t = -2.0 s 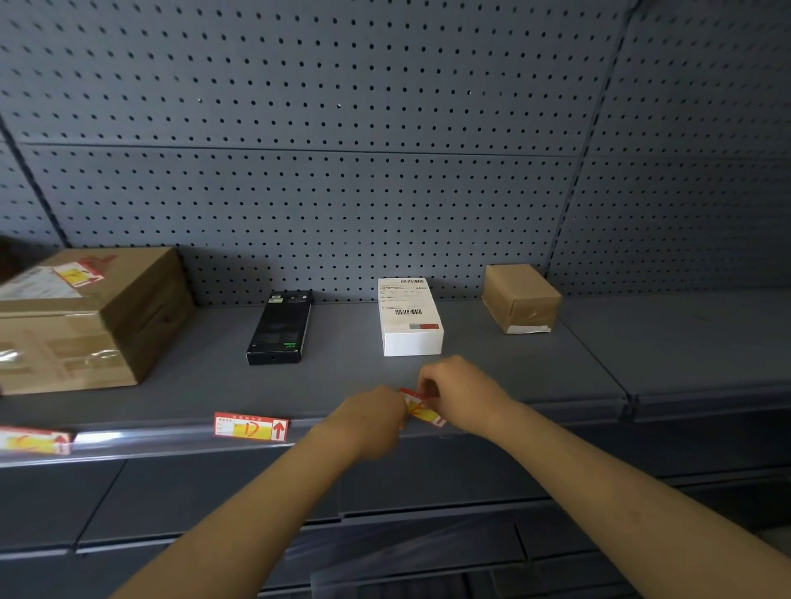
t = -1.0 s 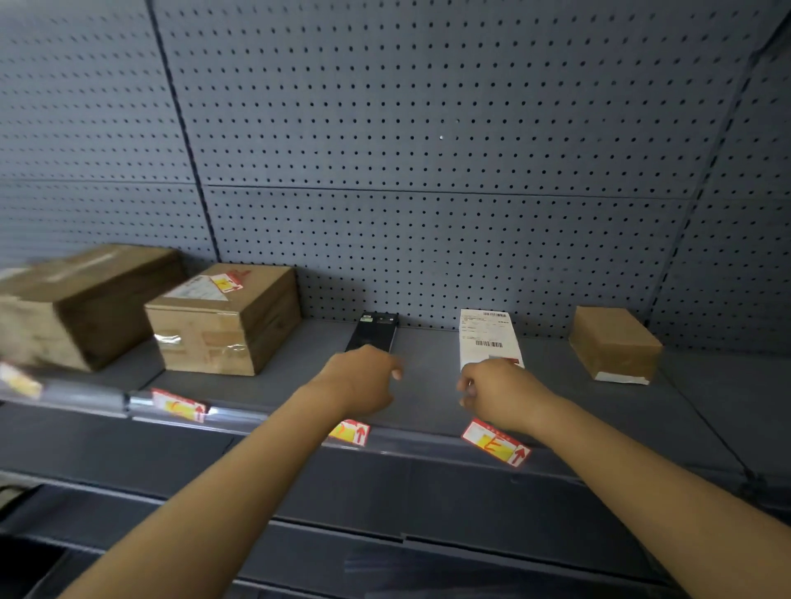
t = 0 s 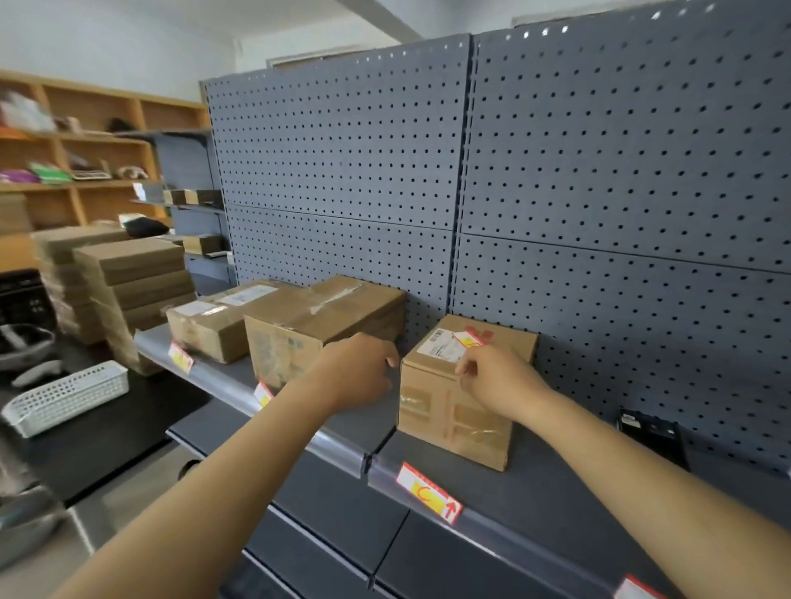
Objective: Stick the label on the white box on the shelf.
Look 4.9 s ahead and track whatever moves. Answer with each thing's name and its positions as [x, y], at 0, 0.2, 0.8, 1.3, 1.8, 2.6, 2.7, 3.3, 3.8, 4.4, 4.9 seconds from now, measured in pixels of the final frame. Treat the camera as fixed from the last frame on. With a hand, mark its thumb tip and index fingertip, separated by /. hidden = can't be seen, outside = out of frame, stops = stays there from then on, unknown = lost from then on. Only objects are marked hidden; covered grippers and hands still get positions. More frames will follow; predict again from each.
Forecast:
red and yellow label marked F: [468, 338] [468, 338] [474, 347] [479, 346] [547, 362] outside hidden outside outside outside outside
left hand: [385, 377]/[399, 362] [400, 344]/[409, 328] [420, 313]/[430, 306] [430, 315]/[442, 312] [505, 339]/[527, 332] outside outside outside outside outside outside
right hand: [463, 369]/[459, 380] [473, 345]/[464, 354] [458, 342]/[477, 341] [476, 334]/[473, 331] [562, 358]/[547, 350] unknown

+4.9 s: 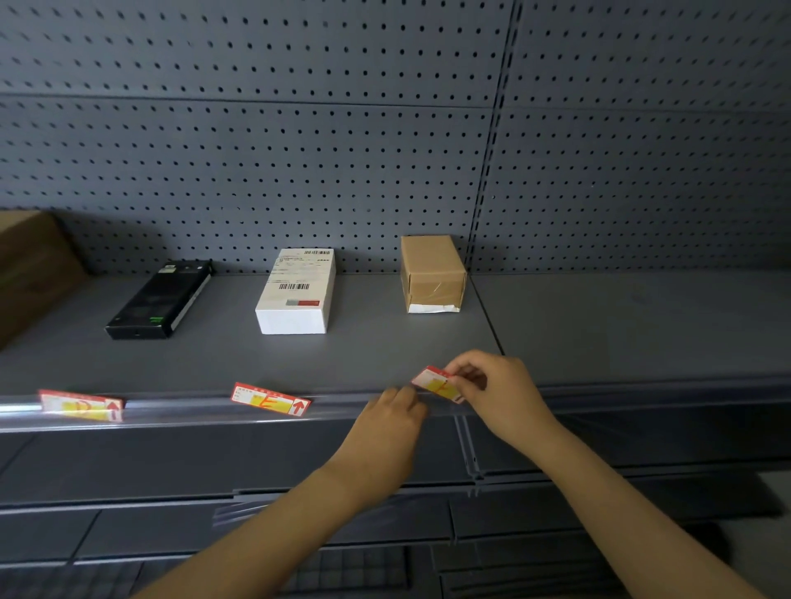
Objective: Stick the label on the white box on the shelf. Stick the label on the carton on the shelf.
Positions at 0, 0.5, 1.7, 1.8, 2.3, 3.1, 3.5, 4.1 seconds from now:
red and yellow label marked F: [440, 384] [440, 395] [450, 396] [451, 397] [450, 404] stops
left hand: [402, 428]/[426, 405] [405, 422]/[431, 384] [424, 385]/[442, 356] [428, 387]/[443, 369] [414, 408]/[438, 392] [370, 438]/[385, 407] [235, 417]/[237, 379] [241, 414]/[246, 411]
right hand: [454, 380]/[444, 374] [453, 386]/[442, 379] [473, 393]/[469, 391] [474, 394]/[468, 390] [480, 411]/[476, 409] [483, 404]/[478, 403] [344, 450]/[334, 442] [309, 422]/[297, 409]

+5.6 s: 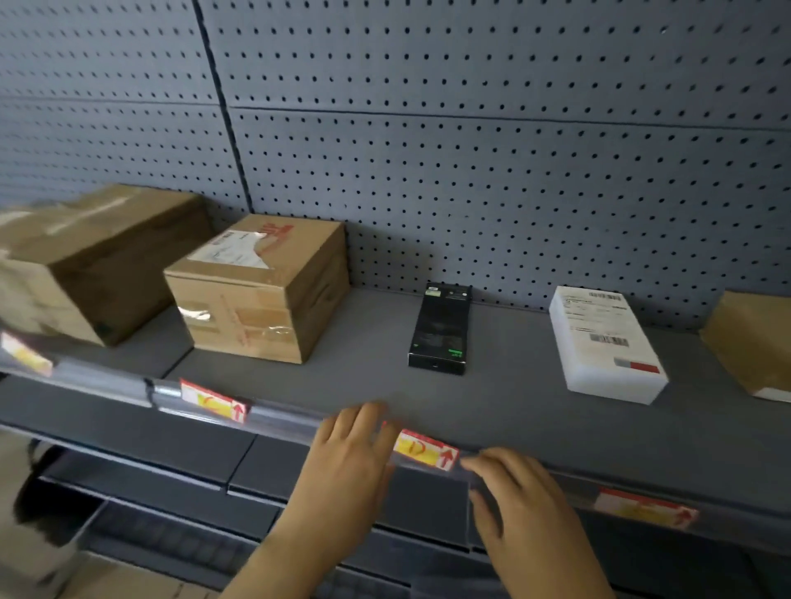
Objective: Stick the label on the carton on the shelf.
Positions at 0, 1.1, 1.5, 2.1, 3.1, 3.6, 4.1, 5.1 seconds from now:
red and yellow label marked D: [424, 450] [420, 456] [420, 458] [414, 456] [393, 453] [393, 453] [393, 453] hidden
red and yellow label marked C: [214, 401] [214, 401] [214, 401] [214, 401] [232, 408] [234, 417] [226, 415] [222, 415]
left hand: [383, 501]/[398, 443] [379, 504]/[408, 458] [377, 509]/[406, 464] [357, 496]/[378, 461] [172, 442]/[199, 397] [165, 467]/[195, 425] [167, 467]/[192, 422] [2, 401]/[15, 363]
right hand: [466, 526]/[459, 481] [463, 525]/[433, 470] [448, 523]/[429, 468] [447, 507]/[440, 475] [219, 430]/[224, 396] [242, 442]/[226, 414] [231, 441]/[222, 411] [51, 400]/[52, 386]

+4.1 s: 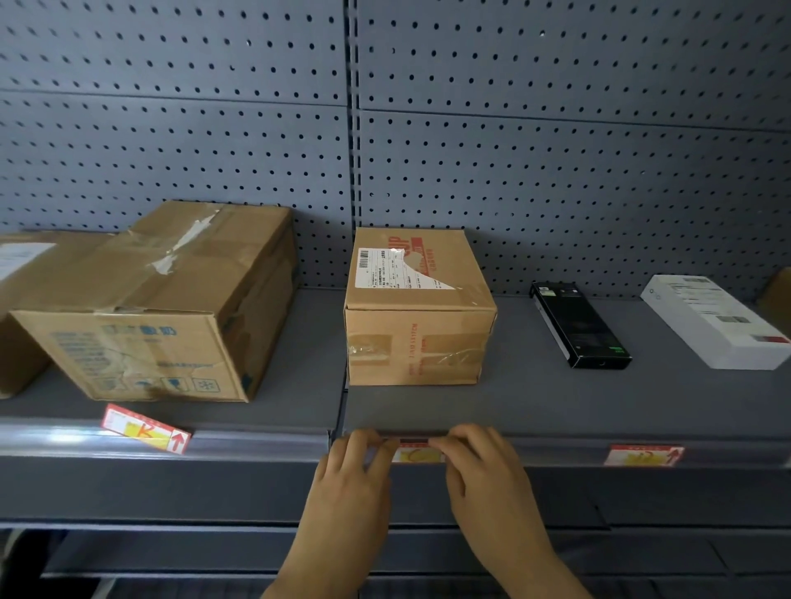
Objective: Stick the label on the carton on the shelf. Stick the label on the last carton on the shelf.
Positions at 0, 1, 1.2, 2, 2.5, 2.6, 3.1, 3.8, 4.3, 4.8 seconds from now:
red and yellow label marked B: [146, 429] [146, 429] [146, 429] [178, 444] [190, 447] [180, 447] [212, 446] stops
left hand: [378, 524]/[393, 468] [143, 495]/[153, 443] [87, 455]/[99, 404] [103, 491]/[123, 451] [107, 518]/[137, 454] [100, 518]/[125, 449] outside outside outside outside
right hand: [451, 480]/[435, 450] [252, 481]/[239, 463] [181, 474]/[167, 450] [197, 468]/[166, 449] [181, 484]/[166, 454] [165, 485]/[150, 454] [17, 496]/[22, 454] outside outside outside

